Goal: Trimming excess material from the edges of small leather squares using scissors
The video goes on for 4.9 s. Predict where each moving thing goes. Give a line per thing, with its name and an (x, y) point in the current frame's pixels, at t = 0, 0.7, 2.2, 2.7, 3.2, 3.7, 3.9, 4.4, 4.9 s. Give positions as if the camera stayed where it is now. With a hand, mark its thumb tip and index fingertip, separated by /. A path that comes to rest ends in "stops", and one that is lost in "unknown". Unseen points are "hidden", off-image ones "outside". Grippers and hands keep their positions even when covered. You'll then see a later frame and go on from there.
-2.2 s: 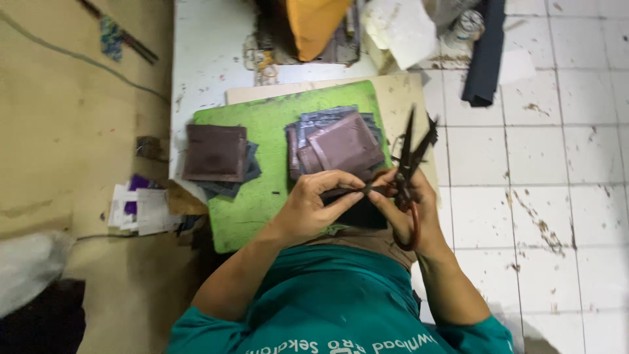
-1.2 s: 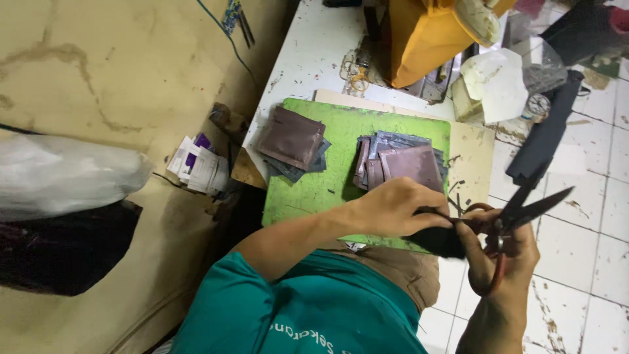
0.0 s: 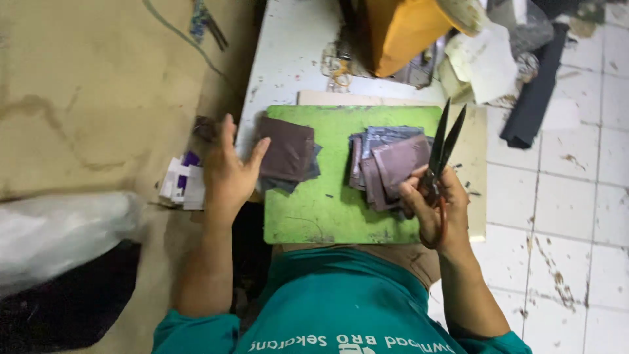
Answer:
large scissors with red-brown handles: (432, 180) (485, 223) (401, 209) (415, 209) (418, 209) (394, 259) (393, 256) (394, 251) (394, 248)
brown leather square: (403, 164) (419, 170) (396, 181) (398, 183) (399, 182) (399, 178) (401, 177) (407, 175) (407, 174)
left hand: (268, 139)/(243, 123) (401, 169)/(394, 154) (377, 210)/(383, 211) (376, 212)/(382, 216) (380, 204)/(384, 212) (376, 202)/(380, 208) (376, 202)/(379, 207) (381, 201)/(384, 209) (379, 202)/(378, 205)
right hand: (399, 185)/(411, 175) (452, 225)/(464, 218) (387, 209)/(392, 202) (394, 209)/(402, 201) (393, 206)/(404, 198) (411, 262)/(379, 273) (412, 257)/(380, 271) (413, 253)/(378, 266) (401, 253)/(380, 263)

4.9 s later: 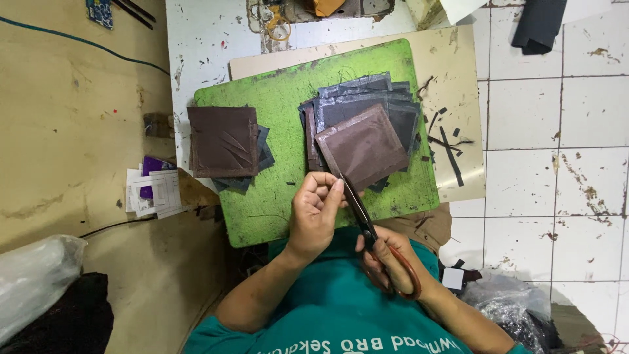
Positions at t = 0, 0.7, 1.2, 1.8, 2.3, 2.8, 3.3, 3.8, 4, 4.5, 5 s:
large scissors with red-brown handles: (369, 234) (423, 213) (475, 160) (460, 151) (460, 158) (439, 156) (419, 137) (355, 190) (353, 191) (351, 193) (364, 185)
brown leather square: (363, 148) (357, 153) (376, 150) (376, 161) (376, 166) (360, 180) (350, 179) (340, 167) stops
left hand: (342, 185)/(341, 187) (379, 221)/(381, 226) (375, 150)/(354, 101) (376, 164)/(397, 130) (375, 168)/(384, 139) (324, 166)/(321, 162) (319, 179)/(319, 166) (327, 188)/(331, 178) stops
right hand: (374, 240)/(357, 252) (379, 225)/(396, 207) (453, 154)/(465, 142) (433, 151)/(446, 141) (427, 160)/(442, 150) (394, 174)/(413, 158) (380, 135)/(404, 117) (332, 187)/(341, 181) (332, 187)/(341, 183) (339, 188)/(337, 183) (341, 186)/(348, 176)

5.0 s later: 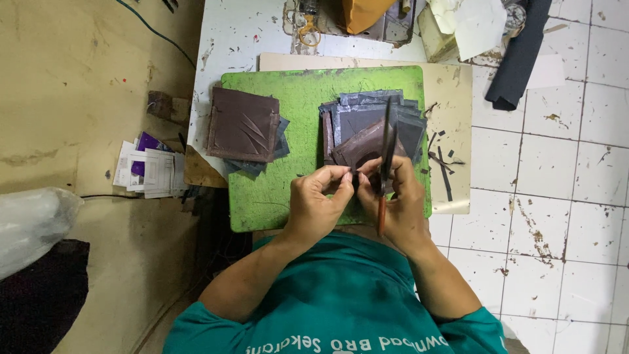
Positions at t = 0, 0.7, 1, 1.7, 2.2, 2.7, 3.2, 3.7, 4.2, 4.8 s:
large scissors with red-brown handles: (384, 177) (397, 167) (394, 167) (382, 183) (380, 182) (385, 182) (430, 160) (434, 142) (374, 245) (385, 237)
left hand: (347, 176)/(352, 171) (353, 172)/(358, 172) (355, 169)/(359, 170) (357, 175)/(361, 172) (360, 181)/(365, 176) (362, 182)/(365, 178) (329, 154)/(335, 153) (341, 176)/(343, 176) (359, 181)/(362, 183) (360, 179)/(359, 182)
right hand: (361, 176)/(371, 167) (372, 176)/(380, 160) (370, 175)/(378, 160) (370, 178)/(373, 173) (372, 179)/(378, 170) (375, 180)/(380, 171) (404, 158)/(429, 148) (400, 143)/(421, 135) (397, 250)/(359, 256) (404, 246)/(367, 245)

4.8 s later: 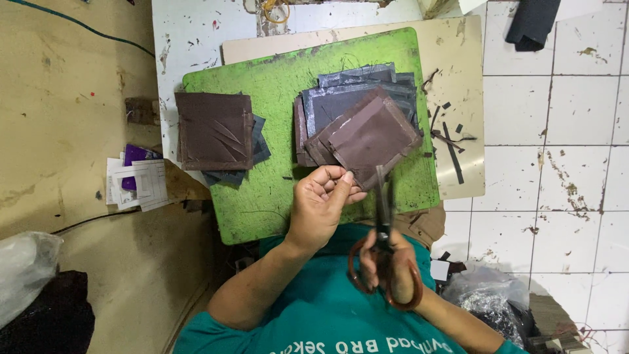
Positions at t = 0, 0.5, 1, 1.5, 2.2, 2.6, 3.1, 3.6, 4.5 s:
left hand: (350, 176)/(350, 178) (353, 177)/(354, 178) (352, 178)/(354, 177) (350, 177)/(353, 180) (351, 179)/(353, 180) (351, 178)/(354, 182) (355, 183)/(359, 185) (353, 180)/(355, 184) (355, 181)/(356, 190)
right hand: (404, 250)/(367, 246) (394, 252)/(358, 251) (400, 247)/(360, 257) (412, 245)/(371, 249) (396, 254)/(359, 259) (401, 254)/(366, 255) (398, 251)/(359, 258) (406, 249)/(368, 252) (399, 253)/(363, 259)

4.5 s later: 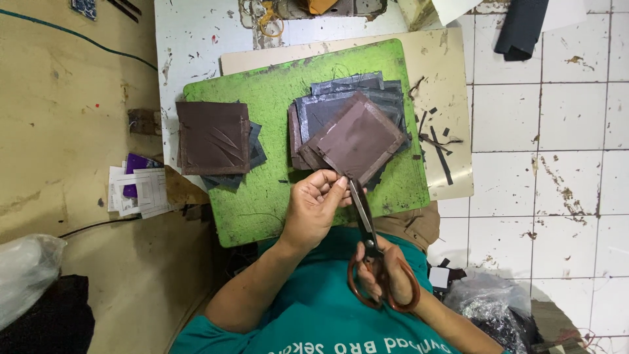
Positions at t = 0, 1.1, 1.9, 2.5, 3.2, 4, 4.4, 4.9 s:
brown leather square: (361, 141) (357, 147) (353, 151) (356, 155) (364, 157) (363, 156) (365, 156) (371, 161)
left hand: (347, 181)/(348, 189) (340, 187)/(340, 193) (338, 190)/(341, 194) (340, 193)/(344, 198) (343, 194)/(347, 199) (340, 186)/(344, 193) stops
right hand: (390, 249)/(357, 257) (398, 248)/(361, 263) (401, 252)/(367, 259) (399, 246)/(366, 258) (396, 246)/(368, 257) (408, 249)/(372, 260) (405, 245)/(370, 259) (416, 235)/(367, 253)

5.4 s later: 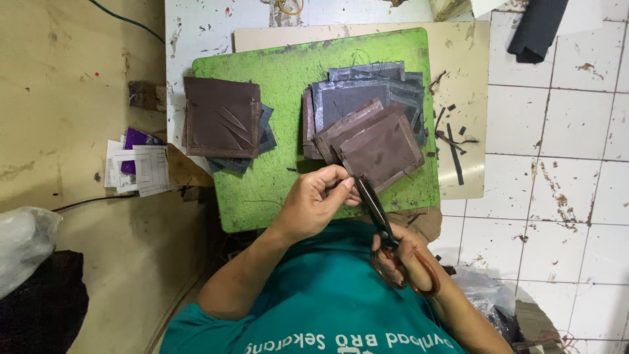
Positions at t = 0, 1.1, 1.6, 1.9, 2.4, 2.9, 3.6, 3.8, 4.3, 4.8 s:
right hand: (406, 240)/(368, 246) (423, 242)/(371, 251) (422, 233)/(369, 251) (424, 237)/(369, 250) (411, 238)/(365, 243) (419, 237)/(367, 249) (414, 238)/(372, 250) (421, 238)/(371, 250) (411, 244)/(373, 253) (419, 248)/(377, 258)

